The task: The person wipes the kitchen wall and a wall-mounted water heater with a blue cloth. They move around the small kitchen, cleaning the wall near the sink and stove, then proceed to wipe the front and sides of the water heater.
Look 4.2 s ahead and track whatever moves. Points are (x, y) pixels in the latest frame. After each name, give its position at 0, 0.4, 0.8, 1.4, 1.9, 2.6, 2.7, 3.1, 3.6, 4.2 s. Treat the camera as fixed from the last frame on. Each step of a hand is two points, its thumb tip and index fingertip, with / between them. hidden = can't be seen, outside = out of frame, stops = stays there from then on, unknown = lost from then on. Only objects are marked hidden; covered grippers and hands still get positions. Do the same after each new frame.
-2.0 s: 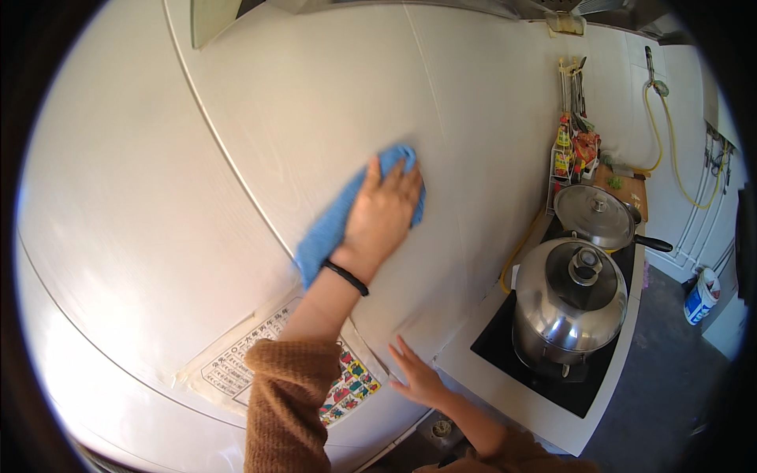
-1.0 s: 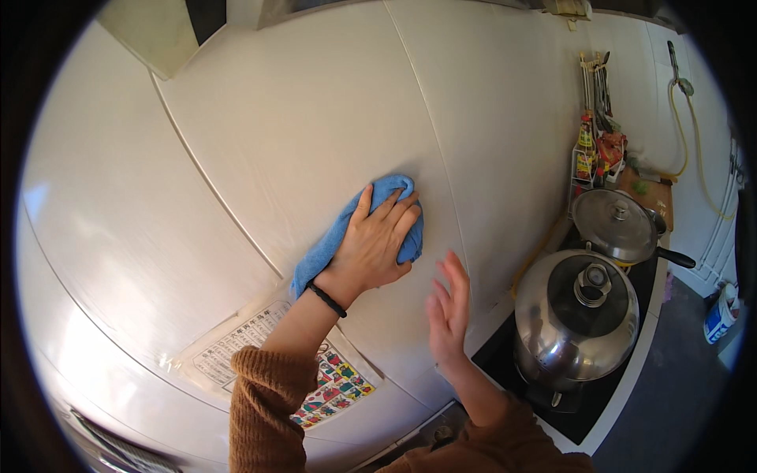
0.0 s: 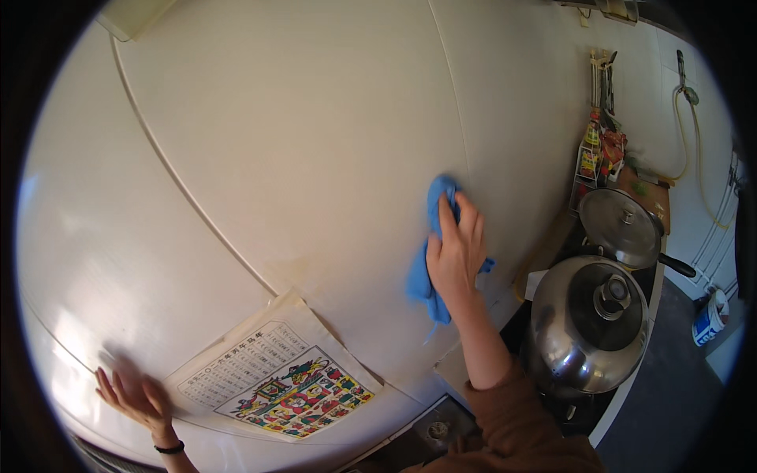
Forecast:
blue cleaning cloth: (438, 248) (447, 241) (449, 238) (444, 249) (429, 209) (427, 215) (429, 212) (428, 215) (431, 216) (361, 231)
left hand: (137, 379)/(111, 371) (139, 389)/(109, 372) (143, 386)/(115, 368) (146, 386)/(118, 367) (148, 385)/(122, 363) (149, 383)/(126, 363) (149, 382)/(127, 362) (148, 384)/(129, 364) (149, 384)/(130, 365) (154, 382)/(137, 364)
right hand: (438, 229)/(443, 194) (452, 216)/(451, 181) (453, 209)/(450, 176) (446, 208)/(444, 170) (422, 161)/(422, 122) (424, 162)/(421, 118) (423, 173)/(419, 129) (426, 171)/(424, 132) (423, 177)/(424, 139) (357, 181)/(334, 138)

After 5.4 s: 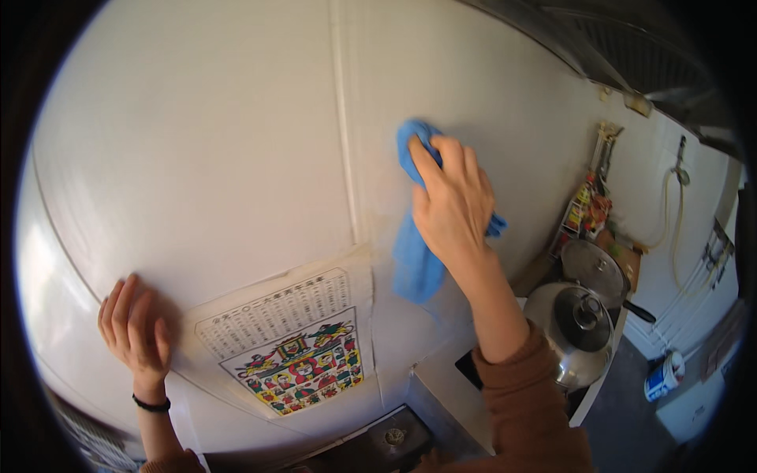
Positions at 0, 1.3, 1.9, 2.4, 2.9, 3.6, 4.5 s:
blue cleaning cloth: (426, 215) (472, 115) (443, 114) (341, 131) (383, 113) (345, 127) (404, 196)
left hand: (154, 317)/(140, 291) (161, 317)/(147, 296) (161, 321)/(149, 302) (162, 317)/(151, 301) stops
right hand: (426, 188)/(414, 150) (459, 76)/(462, 40) (449, 59)/(441, 26) (339, 63)/(308, 28) (387, 54)/(361, 15) (315, 137)/(289, 128) (374, 217)/(365, 222)

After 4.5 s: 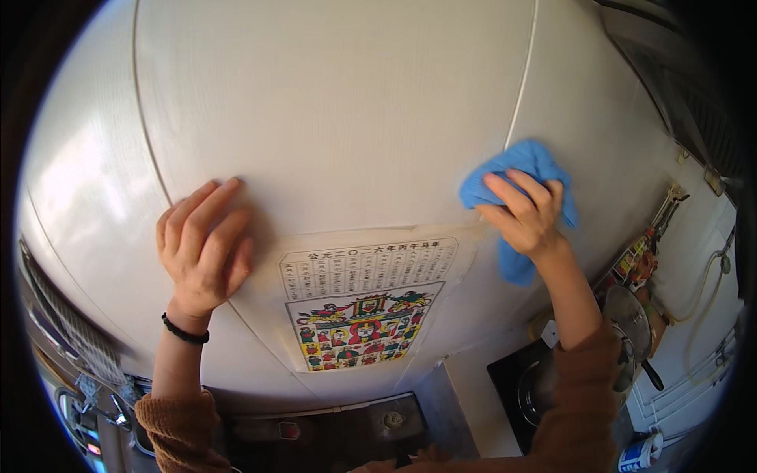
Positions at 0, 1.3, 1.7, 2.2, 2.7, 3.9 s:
blue cleaning cloth: (524, 192) (446, 208) (426, 201) (370, 200) (395, 222) (375, 192)
left hand: (245, 233)/(241, 213) (251, 226)/(252, 210) (253, 228)/(244, 215) (221, 274)/(219, 262) (225, 276)/(225, 263) (220, 279)/(220, 268)
right hand: (489, 202)/(483, 202) (400, 226)/(388, 218) (380, 219)/(369, 213) (339, 214)/(317, 199) (363, 216)/(340, 201) (350, 182)/(311, 159)

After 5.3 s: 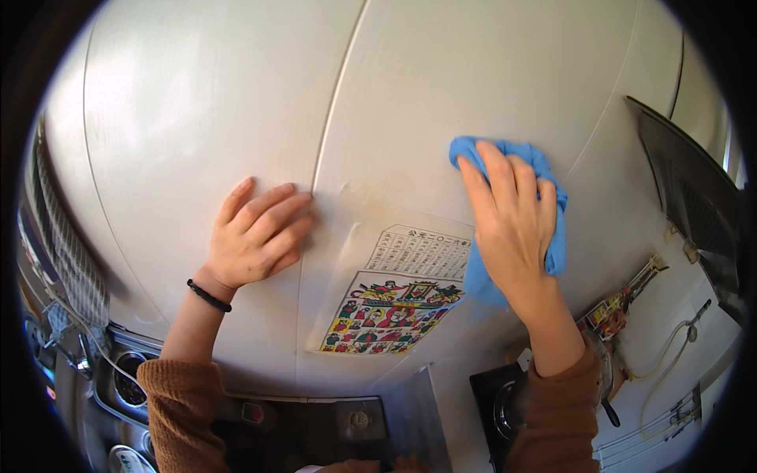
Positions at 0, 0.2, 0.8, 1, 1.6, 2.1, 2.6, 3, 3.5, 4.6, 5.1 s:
blue cleaning cloth: (509, 207) (507, 233) (509, 222) (517, 215) (465, 207) (440, 168) (417, 112) outside (297, 127) (349, 56) (367, 44)
left hand: (294, 233)/(302, 221) (297, 234)/(304, 222) (293, 232)/(299, 222) (291, 230)/(298, 221) (300, 234)/(307, 223) (304, 234)/(309, 224) (308, 239)/(316, 222) (300, 246)/(307, 232) (304, 205)/(234, 147) (409, 90)/(448, 43) (430, 81)/(454, 38)
right hand: (484, 192)/(471, 165) (492, 205)/(484, 181) (495, 198)/(486, 173) (492, 186)/(485, 159) (436, 201)/(419, 181) (397, 148)/(376, 122) (392, 68)/(365, 34) outside (233, 71)/(224, 67) (531, 135)/(532, 119) (532, 138)/(533, 122)

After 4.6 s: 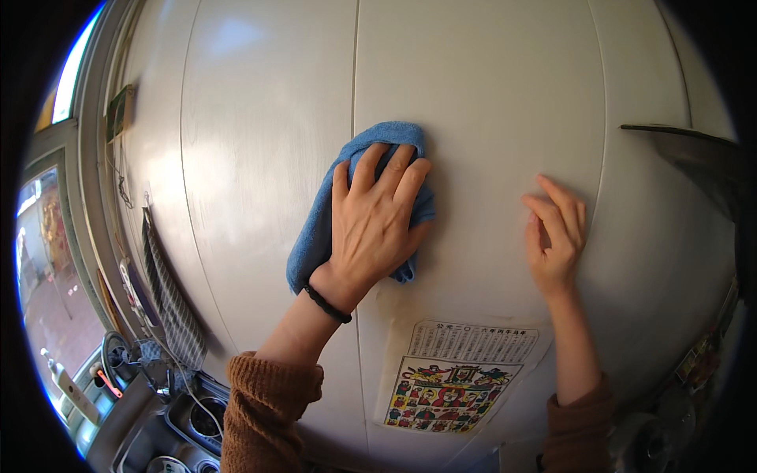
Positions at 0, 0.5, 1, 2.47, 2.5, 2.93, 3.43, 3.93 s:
blue cleaning cloth: (361, 201) (370, 189) (371, 204) (361, 159) (350, 145) (336, 133) (336, 113) (338, 137)
left hand: (415, 213)/(426, 171) (429, 201)/(429, 164) (424, 209)/(421, 168) (404, 169)/(397, 124) (398, 145)/(385, 104) (376, 126)/(360, 98) (379, 105)/(367, 79) (375, 119)/(361, 91)

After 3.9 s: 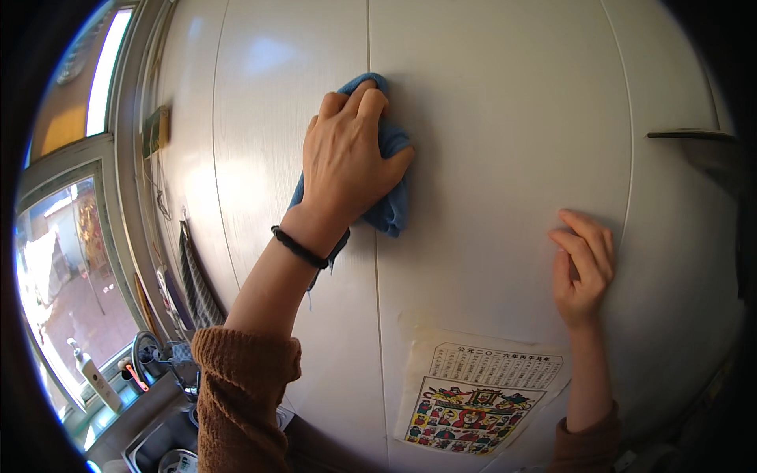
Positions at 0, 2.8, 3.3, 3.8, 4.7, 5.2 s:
blue cleaning cloth: (358, 163) (351, 409) (262, 303) (336, 421) (345, 436) outside
left hand: (393, 144)/(378, 117) (390, 419)/(357, 395) (299, 285)/(245, 254) (316, 402)/(301, 409) (317, 413)/(314, 414) outside

